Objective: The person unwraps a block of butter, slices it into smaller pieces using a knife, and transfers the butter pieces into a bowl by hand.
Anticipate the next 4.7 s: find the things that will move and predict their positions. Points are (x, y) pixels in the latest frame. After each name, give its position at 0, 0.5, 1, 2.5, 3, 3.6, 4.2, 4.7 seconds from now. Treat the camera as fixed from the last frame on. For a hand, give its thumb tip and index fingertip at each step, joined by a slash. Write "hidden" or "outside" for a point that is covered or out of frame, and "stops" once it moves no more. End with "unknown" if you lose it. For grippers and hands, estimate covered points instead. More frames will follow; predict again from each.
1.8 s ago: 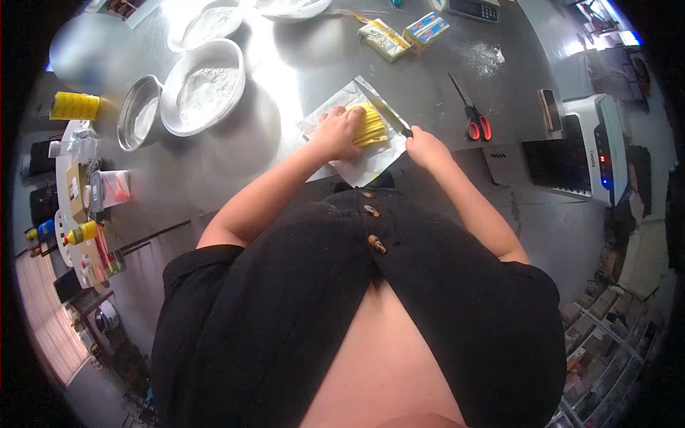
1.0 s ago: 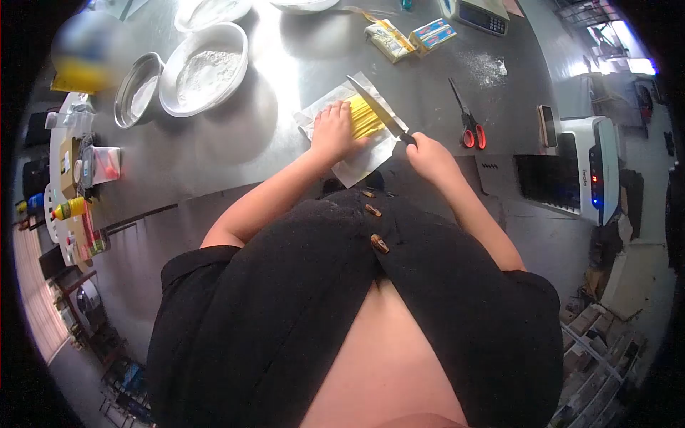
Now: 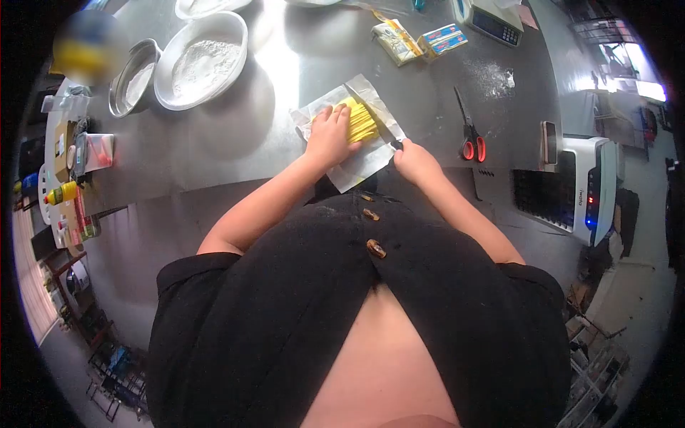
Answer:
right hand: (398, 151)/(402, 150) (395, 153)/(401, 151) (394, 153)/(400, 148) (399, 148)/(405, 144) (404, 163)/(410, 161) (401, 159)/(407, 158) (387, 152)/(397, 150) (388, 150)/(396, 144)

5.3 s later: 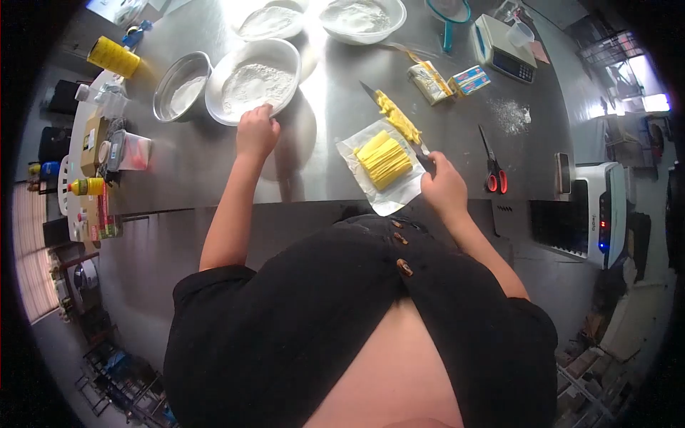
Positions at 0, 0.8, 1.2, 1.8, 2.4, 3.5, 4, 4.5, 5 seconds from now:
kitchen knife with black handle: (401, 126) (278, 124) (285, 123) (377, 117) (414, 154) (412, 156) (404, 154) stops
large white plastic bowl of flour: (254, 82) (274, 112) stops
left hand: (271, 120)/(267, 107) (293, 112)/(287, 103) (302, 106)/(300, 106) (266, 100)/(258, 98) (364, 150)/(362, 140) (395, 172)/(379, 140) stops
right hand: (428, 173)/(432, 157) (322, 133)/(318, 126) (329, 134)/(324, 125) (410, 153)/(408, 132) (441, 191)/(439, 179) (438, 184)/(438, 181) (424, 185)/(428, 182) (431, 186)/(436, 179) unknown

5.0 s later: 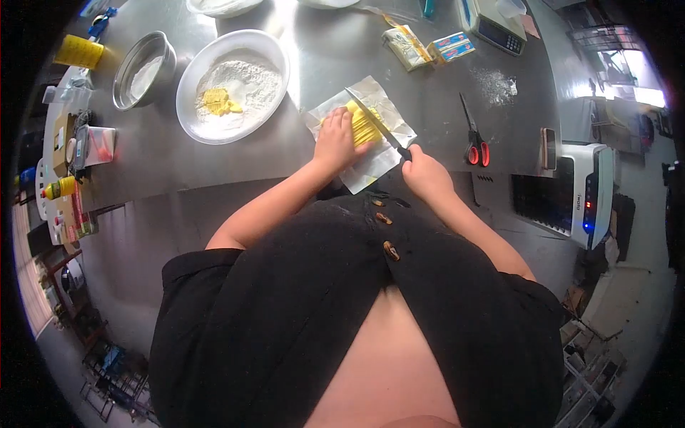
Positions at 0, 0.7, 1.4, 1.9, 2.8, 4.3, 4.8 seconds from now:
kitchen knife with black handle: (381, 120) (374, 122) (386, 106) (287, 97) (379, 128) (367, 124) (376, 126)
left hand: (368, 142)/(346, 111) (366, 142)/(346, 111) (366, 146)/(330, 101) (286, 76)/(284, 73) (358, 137)/(341, 110) (362, 146)/(341, 113) (362, 147)/(341, 113)

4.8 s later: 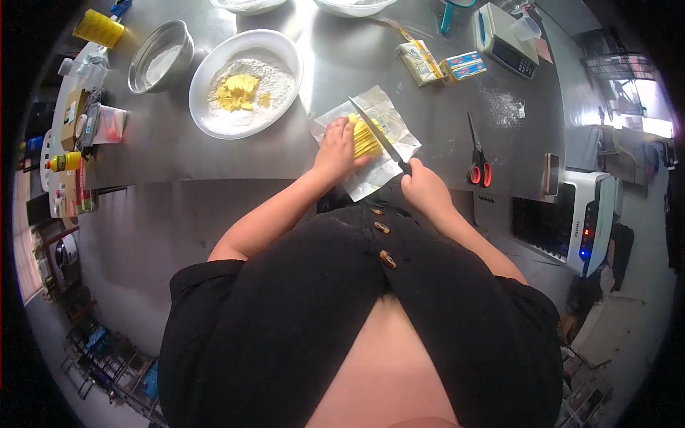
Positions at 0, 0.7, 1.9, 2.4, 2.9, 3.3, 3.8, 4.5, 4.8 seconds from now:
kitchen knife with black handle: (382, 138) (374, 135) (325, 85) (286, 102) (356, 95) (409, 134) (421, 141) (415, 133) (410, 132)
left hand: (366, 157)/(349, 122) (367, 156)/(347, 121) (341, 99)/(336, 78) (284, 76)/(281, 73) (243, 67)/(240, 62) (339, 120)/(347, 115) (343, 129)/(344, 118) (335, 123)/(342, 115) (342, 125)/(344, 116)
right hand: (408, 175)/(412, 171) (396, 169)/(402, 166) (363, 132)/(356, 110) (313, 119)/(310, 109) (392, 155)/(387, 127) (423, 181)/(424, 159) (431, 194)/(433, 174) (441, 182)/(440, 162) (442, 178)/(437, 155)

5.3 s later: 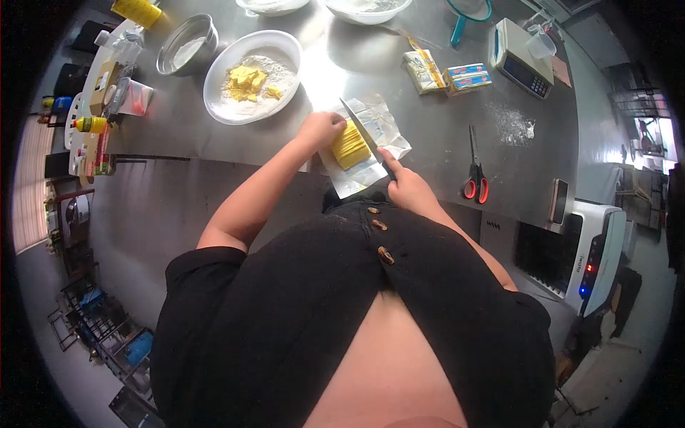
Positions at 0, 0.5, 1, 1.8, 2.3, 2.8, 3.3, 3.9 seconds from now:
kitchen knife with black handle: (367, 139) (362, 140) (362, 138) (362, 139) (360, 139) (354, 132) (343, 116) (364, 144)
left hand: (343, 124)/(341, 123) (357, 160)/(339, 122) (355, 161)/(341, 124) (358, 156)/(340, 123) (355, 155)/(340, 124) (354, 160)/(340, 124) (373, 142)/(378, 124) (373, 133)/(380, 118)
right hand: (394, 184)/(381, 148) (389, 184)/(376, 151) (386, 176)/(377, 148) (386, 182)/(375, 150) (382, 179)/(372, 149) (379, 182)/(365, 152) (384, 172)/(372, 157) (386, 174)/(370, 154)

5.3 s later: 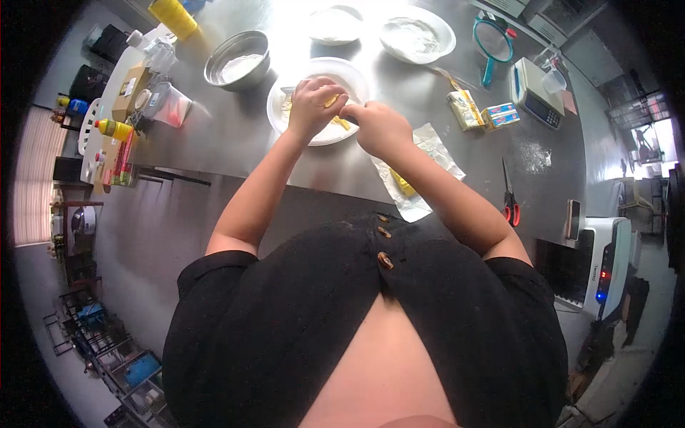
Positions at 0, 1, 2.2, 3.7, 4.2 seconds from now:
kitchen knife with black handle: (320, 102) (430, 171) (429, 173) (422, 171) (411, 166)
left hand: (341, 96)/(338, 92) (398, 151)/(397, 142) (414, 190)/(397, 158) stops
right hand: (359, 123)/(344, 118) (453, 211)/(442, 181) (454, 206)/(440, 182) (447, 205)/(434, 181) (432, 204)/(422, 180)

